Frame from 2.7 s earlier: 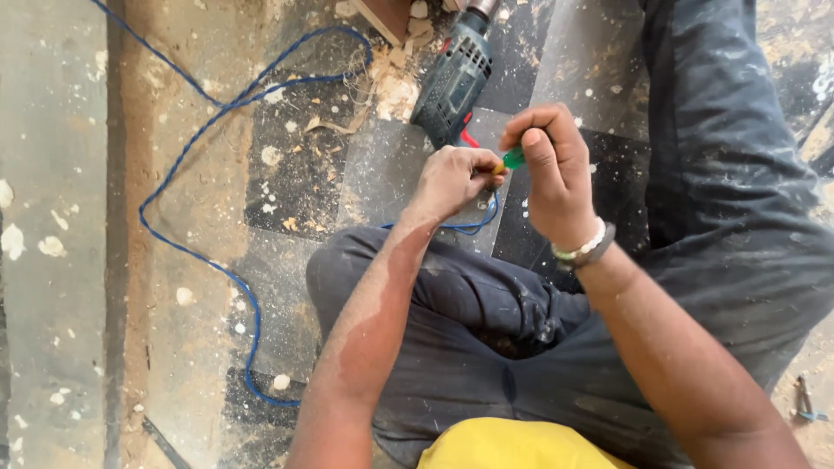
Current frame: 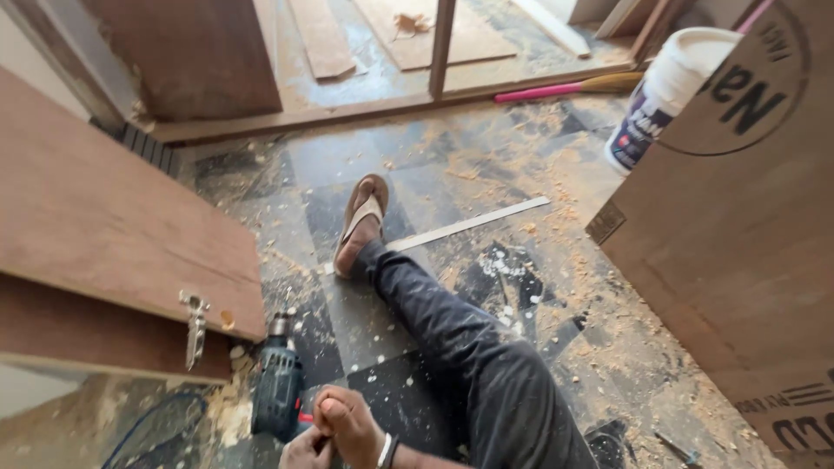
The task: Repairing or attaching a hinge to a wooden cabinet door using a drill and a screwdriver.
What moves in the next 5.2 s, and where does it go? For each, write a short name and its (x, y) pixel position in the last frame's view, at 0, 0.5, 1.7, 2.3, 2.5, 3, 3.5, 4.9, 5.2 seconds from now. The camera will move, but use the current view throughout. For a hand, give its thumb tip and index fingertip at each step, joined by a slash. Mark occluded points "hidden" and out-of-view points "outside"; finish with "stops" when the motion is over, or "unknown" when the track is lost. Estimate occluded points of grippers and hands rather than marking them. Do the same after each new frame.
green-handled screwdriver with yellow shaft: hidden hidden (348, 423) (352, 426) (346, 415) (344, 417) (340, 421) (377, 396) (354, 377)
right hand: (328, 402)/(325, 417) (333, 422)/(333, 444) (333, 435)/(316, 411) (337, 434)/(322, 415) (331, 431)/(314, 405) (334, 428)/(319, 400) (334, 436)/(317, 408) (371, 364)/(364, 364) (380, 332)/(375, 358)

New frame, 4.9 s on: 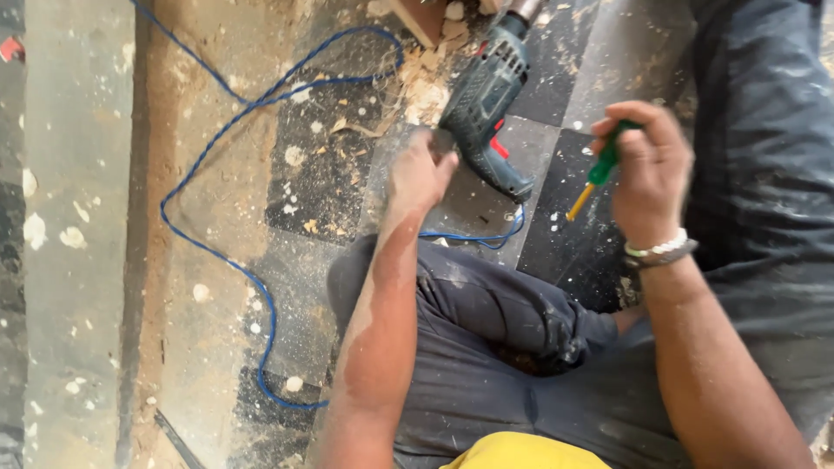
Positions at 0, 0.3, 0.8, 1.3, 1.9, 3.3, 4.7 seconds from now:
green-handled screwdriver with yellow shaft: (598, 172) (600, 135) (596, 124) (514, 127) (524, 112) (479, 121) (495, 109)
left hand: (456, 159)/(435, 141) (455, 107)/(446, 95) (457, 107)/(454, 110) (462, 102)/(454, 102) stops
right hand: (625, 128)/(610, 120) (719, 96)/(655, 128) (719, 104)/(657, 119) (634, 118)/(574, 153) (579, 99)/(573, 97) (541, 119)/(524, 121) (548, 102)/(522, 122)

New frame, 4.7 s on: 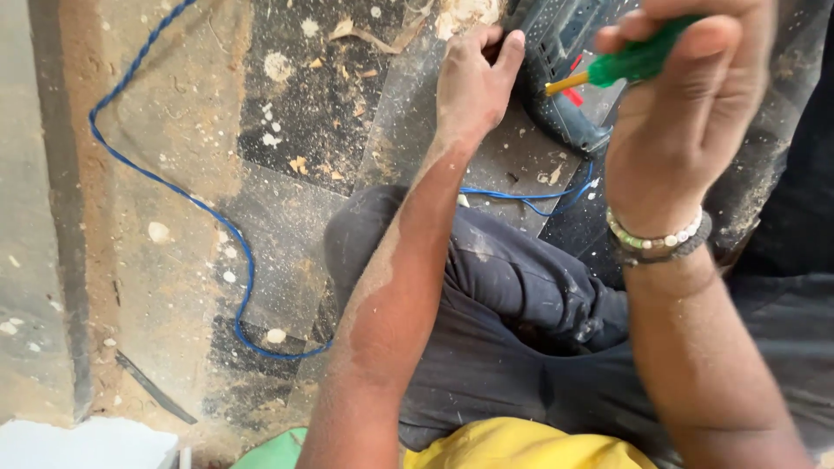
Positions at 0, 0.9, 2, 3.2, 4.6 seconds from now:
green-handled screwdriver with yellow shaft: (607, 70) (591, 89) (596, 75) (580, 102) (579, 101)
right hand: (708, 76)/(637, 91) (753, 74)/(663, 96) (696, 77)/(611, 121) (730, 94)/(649, 128) (700, 80)/(625, 131)

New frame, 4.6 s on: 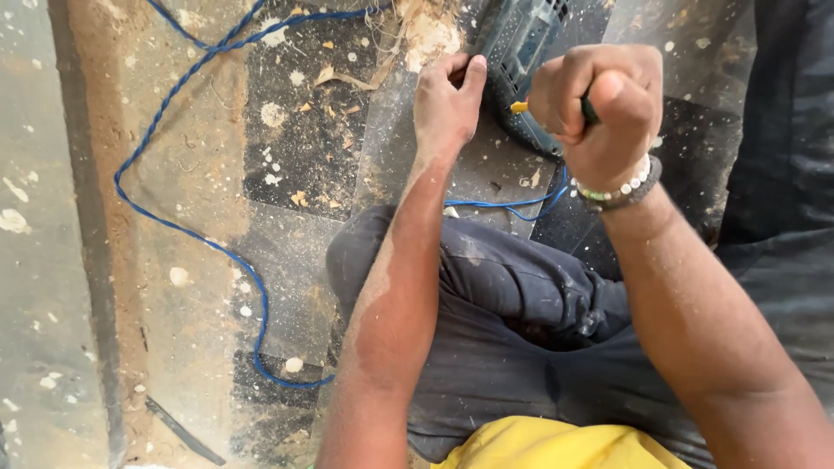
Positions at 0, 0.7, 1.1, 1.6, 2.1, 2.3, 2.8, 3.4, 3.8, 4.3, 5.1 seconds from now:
green-handled screwdriver with yellow shaft: (532, 107) (553, 97) (556, 88) (577, 118) (563, 99) (581, 99) (550, 87) (541, 83) (558, 74) (561, 76) (547, 91)
left hand: (481, 58)/(470, 61) (483, 54)/(473, 56) (481, 57)/(469, 59) (481, 57)/(470, 60) (499, 82)/(489, 42) (530, 116)/(542, 92) (541, 117)/(533, 95) (534, 111)/(527, 91) (523, 107)/(535, 85) (518, 105)/(535, 87) (528, 113)/(519, 97)
right hand: (629, 76)/(578, 129) (647, 79)/(590, 98) (649, 87)/(594, 77) (650, 74)/(577, 103) (720, 68)/(614, 96) (672, 64)/(592, 82) (545, 118)/(596, 18) (549, 103)/(563, 42) (577, 77)/(609, 26) (566, 80)/(634, 31) (552, 105)/(579, 51)

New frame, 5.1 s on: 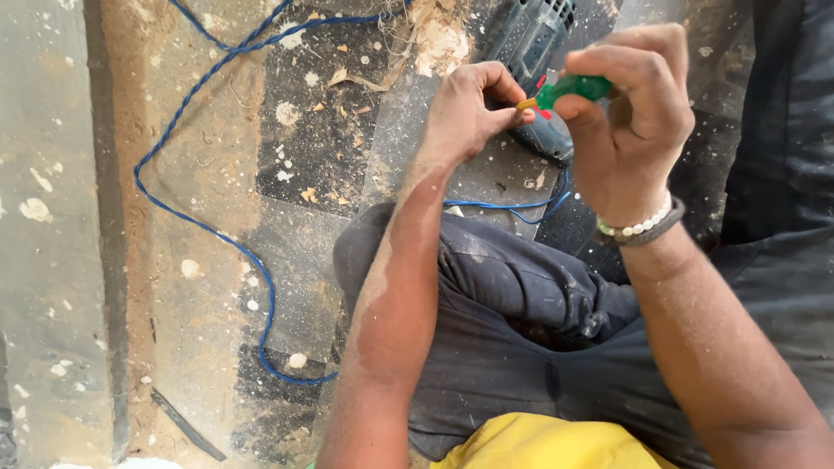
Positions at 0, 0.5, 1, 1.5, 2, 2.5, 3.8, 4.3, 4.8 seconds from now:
green-handled screwdriver with yellow shaft: (549, 95) (551, 91) (556, 100) (559, 96) (579, 91) (570, 96) (624, 112) (502, 54) (484, 64)
left hand: (530, 117)/(521, 102) (536, 119)/(524, 103) (525, 118)/(521, 103) (516, 118)/(515, 107) (483, 114)/(501, 98) (492, 123)/(499, 101) (457, 126)/(444, 134) (473, 103)/(462, 56) (473, 93)/(465, 57)
right hand: (554, 106)/(581, 54) (557, 107)/(577, 49) (558, 124)/(567, 53) (629, 114)/(597, 59) (632, 96)/(633, 25) (625, 102)/(615, 58) (703, 99)/(717, 40) (524, 39)/outside (496, 64)/(524, 6)

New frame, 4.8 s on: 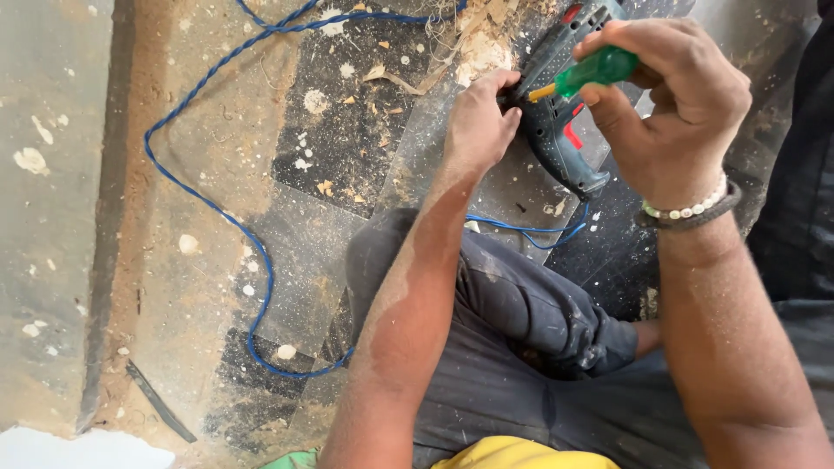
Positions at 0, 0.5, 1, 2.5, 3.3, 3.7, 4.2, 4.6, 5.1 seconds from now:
green-handled screwdriver with yellow shaft: (569, 82) (581, 79) (560, 106) (593, 88) (592, 89) (584, 95) (582, 105) (578, 100) (564, 101)
left hand: (517, 111)/(516, 77) (510, 89)/(509, 92) (522, 95)/(513, 95) (526, 107)/(518, 110) stops
right hand: (581, 84)/(621, 37) (590, 65)/(608, 45) (678, 79)/(610, 111) (639, 73)/(627, 59) (592, 60)/(669, 49) (594, 70)/(653, 52) (641, 106)/(605, 103) (611, 85)/(596, 73) (599, 101)/(578, 91)

